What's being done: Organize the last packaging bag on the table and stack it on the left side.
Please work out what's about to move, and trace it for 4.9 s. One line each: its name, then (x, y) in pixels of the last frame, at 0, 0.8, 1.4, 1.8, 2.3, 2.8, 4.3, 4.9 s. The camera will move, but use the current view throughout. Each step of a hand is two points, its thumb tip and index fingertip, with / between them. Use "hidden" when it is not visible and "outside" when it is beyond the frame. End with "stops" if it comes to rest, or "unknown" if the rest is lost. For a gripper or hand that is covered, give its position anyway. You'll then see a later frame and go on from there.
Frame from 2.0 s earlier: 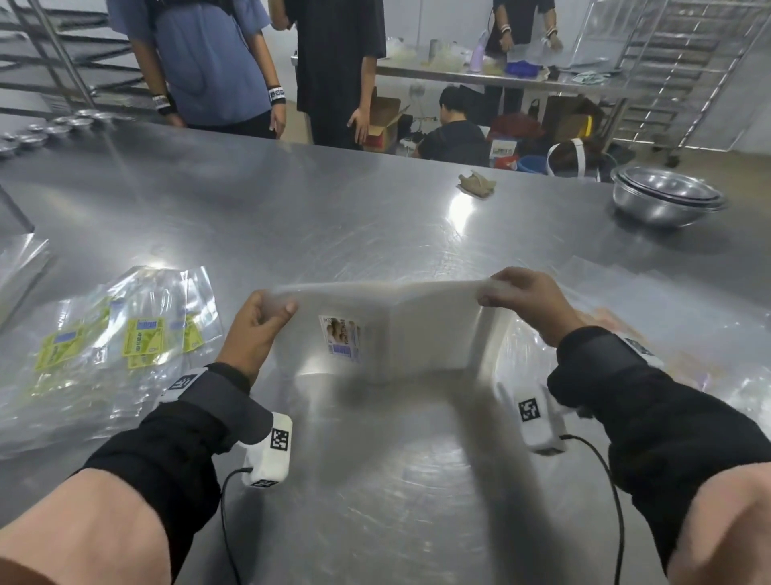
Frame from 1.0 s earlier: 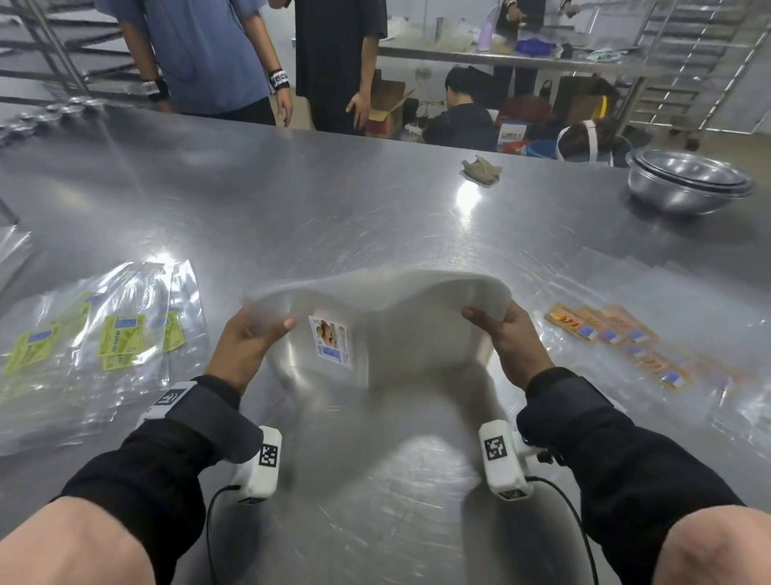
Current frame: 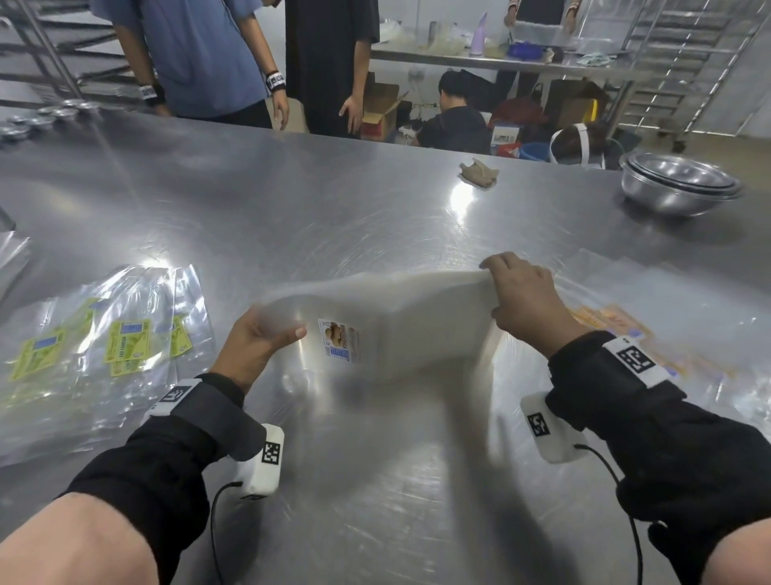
stack of clear packaging bags with white-and-blue labels: (385, 327) (384, 327) (387, 323) (384, 318) (387, 322) (404, 320) (401, 319) (398, 316)
left hand: (302, 331)/(295, 311) (302, 327)/(297, 306) (302, 326)/(287, 301) (298, 321)/(286, 303) (306, 320)/(290, 305) (316, 318)/(307, 305) (316, 309)/(307, 290) (318, 313)/(303, 236)
right hand: (487, 312)/(477, 261) (420, 333)/(437, 256) (484, 287)/(489, 279) (458, 297)/(469, 283) (463, 302)/(469, 290) (482, 300)/(481, 291) (478, 294)/(480, 284) (481, 302)/(501, 245)

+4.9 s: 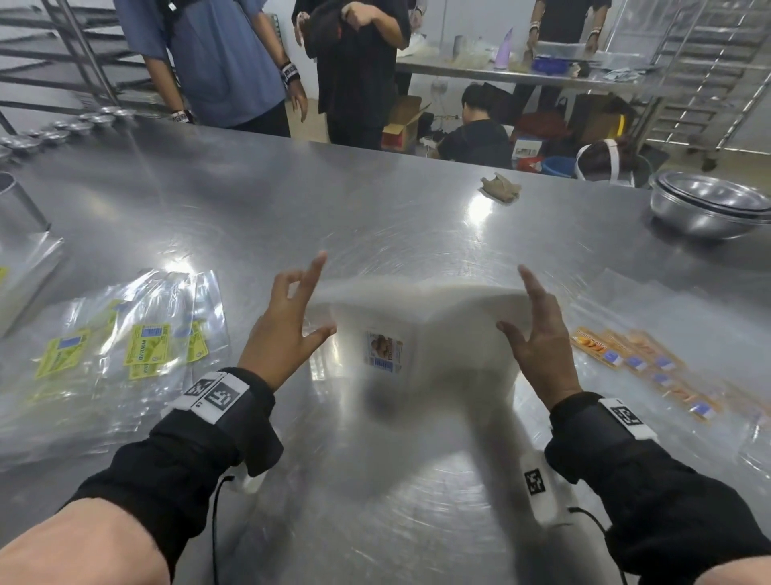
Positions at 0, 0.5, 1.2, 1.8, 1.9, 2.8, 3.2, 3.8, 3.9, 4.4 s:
stack of clear packaging bags with white-and-blue labels: (416, 334) (419, 336) (418, 334) (417, 336) (419, 335) (414, 321) (422, 331) (436, 332) stops
left hand: (335, 327)/(323, 250) (324, 316)/(326, 284) (320, 316)/(318, 294) (323, 314)/(315, 288) (324, 311)/(317, 297) (319, 315)/(309, 307) (335, 361)/(330, 335) (349, 353)/(328, 334) (348, 362)/(334, 344) (334, 355)/(327, 339)
right hand: (502, 323)/(525, 266) (472, 357)/(488, 272) (390, 347)/(406, 278) (513, 311)/(523, 301) (515, 308)/(522, 300) (514, 300)/(504, 295) (517, 304)/(510, 303) (525, 307)/(520, 301) (528, 310)/(520, 306) (533, 321)/(525, 315)

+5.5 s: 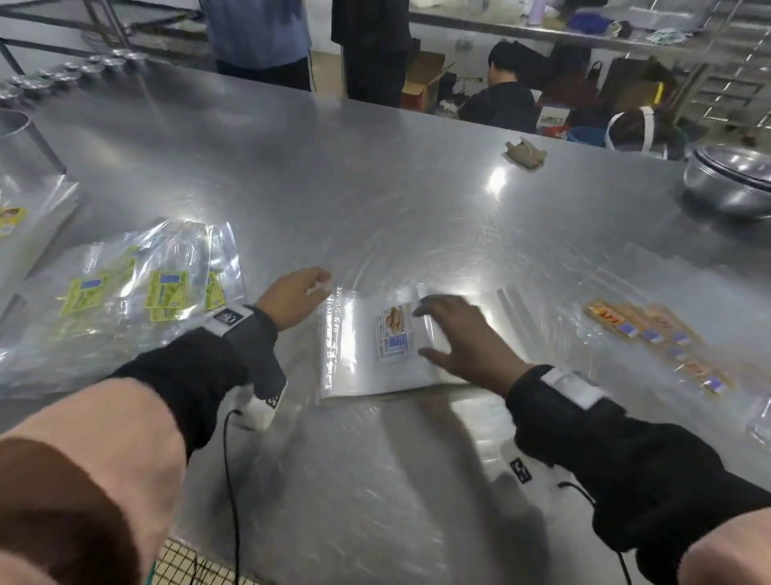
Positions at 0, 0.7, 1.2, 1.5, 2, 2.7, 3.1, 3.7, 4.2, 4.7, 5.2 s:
left hand: (330, 287)/(332, 273) (349, 295)/(356, 283) (317, 297)/(317, 289) (304, 346)/(308, 348) (324, 357)/(320, 358) (340, 328)/(328, 339) (351, 326)/(333, 344) (342, 329)/(324, 343) (346, 325)/(321, 352) (342, 328)/(328, 341) (355, 327)/(331, 333)
right hand: (415, 358)/(411, 320) (332, 395)/(335, 354) (364, 356)/(378, 336) (482, 314)/(505, 300) (509, 313)/(547, 327) (515, 320)/(536, 329) (518, 326)/(534, 342) (517, 330)/(527, 346) (514, 339)/(523, 347) (515, 336)/(528, 344) (503, 337)/(521, 345)

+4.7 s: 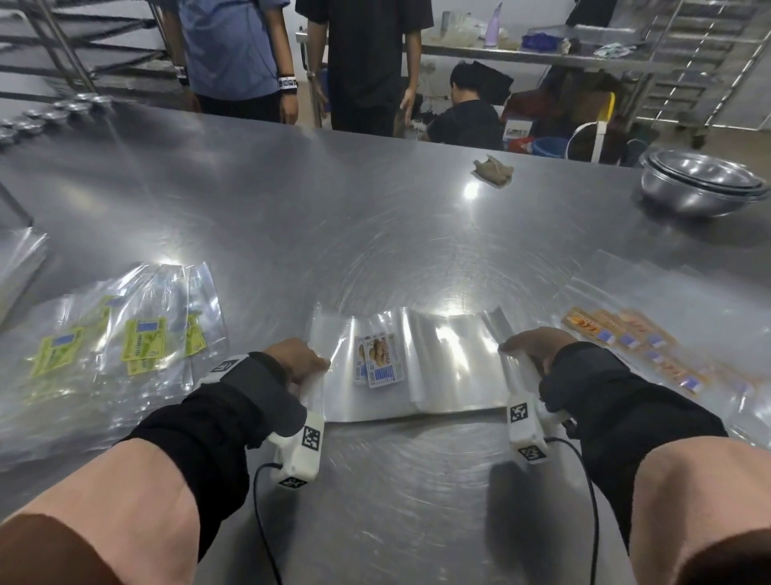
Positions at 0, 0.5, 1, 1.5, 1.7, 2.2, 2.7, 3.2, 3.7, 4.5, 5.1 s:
stack of clear packaging bags with white-and-blue labels: (411, 364) (411, 364) (406, 360) (384, 321) (381, 309) (382, 315) (373, 314) (372, 316) (374, 323) (379, 314) (393, 306)
left hand: (327, 360)/(314, 374) (340, 358)/(317, 365) (321, 342)/(313, 345) (299, 312)/(283, 286) (298, 287)/(292, 273) (303, 296)/(246, 232) (287, 305)/(288, 260) (285, 309)/(297, 255) (279, 295)/(299, 259) (292, 289)/(288, 280) (310, 295)/(302, 280)
right hand: (499, 353)/(512, 359) (487, 355)/(505, 361) (484, 356)/(490, 352) (453, 310)/(456, 289) (458, 294)/(461, 284) (481, 299)/(487, 229) (484, 299)/(465, 254) (447, 317)/(433, 252) (379, 318)/(404, 247) (473, 283)/(471, 277) (473, 301)/(479, 288)

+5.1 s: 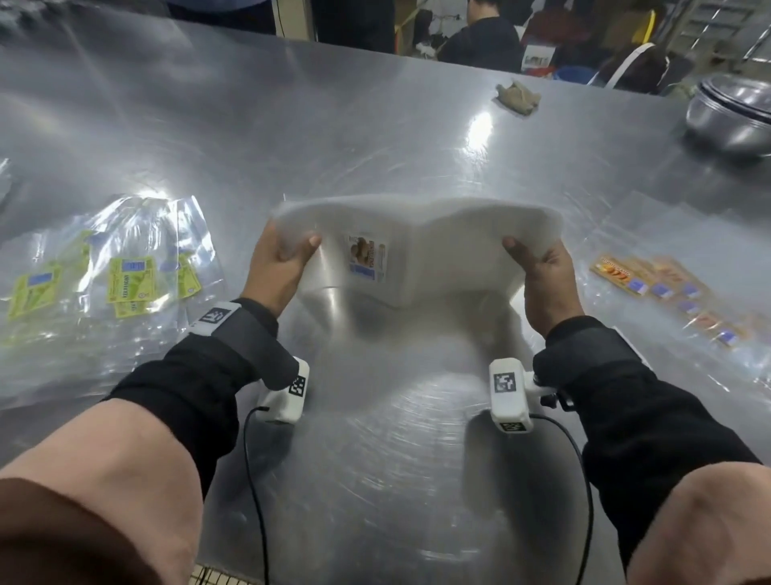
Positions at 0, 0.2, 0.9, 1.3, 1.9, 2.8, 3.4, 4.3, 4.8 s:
stack of clear packaging bags with white-and-blue labels: (410, 247) (393, 245) (432, 253) (430, 248) (438, 245) (439, 259) (436, 260) (433, 250) (460, 268)
left hand: (316, 233)/(306, 215) (300, 228)/(278, 219) (327, 244)/(322, 245) (333, 241)/(321, 239) (328, 261)/(325, 268) (343, 265)/(317, 202) (342, 247)/(315, 198) (336, 236)/(316, 214) (340, 255)/(340, 245)
right hand: (501, 243)/(506, 229) (482, 255)/(485, 241) (523, 248)/(520, 238) (521, 249)/(519, 237) (526, 245)/(525, 233) (530, 244)/(523, 234) (526, 245)/(524, 234) (531, 235)/(528, 228) (547, 241)/(545, 233)

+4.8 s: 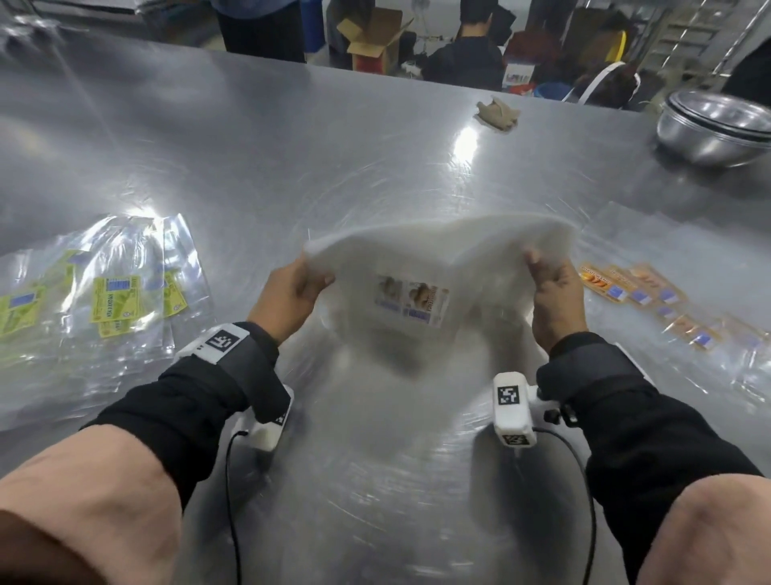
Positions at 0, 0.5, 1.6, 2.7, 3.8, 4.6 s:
stack of clear packaging bags with white-and-blue labels: (443, 280) (436, 288) (430, 271) (427, 276) (421, 279) (418, 328)
left hand: (325, 270)/(325, 259) (318, 266)/(312, 255) (331, 265)/(316, 243) (328, 274)/(320, 246) (312, 259)/(310, 250) (317, 342)/(318, 317)
right hand: (527, 251)/(525, 244) (525, 260)/(524, 250) (530, 252)/(523, 250) (519, 262)/(526, 249) (519, 273)/(515, 264) (506, 318)/(512, 319)

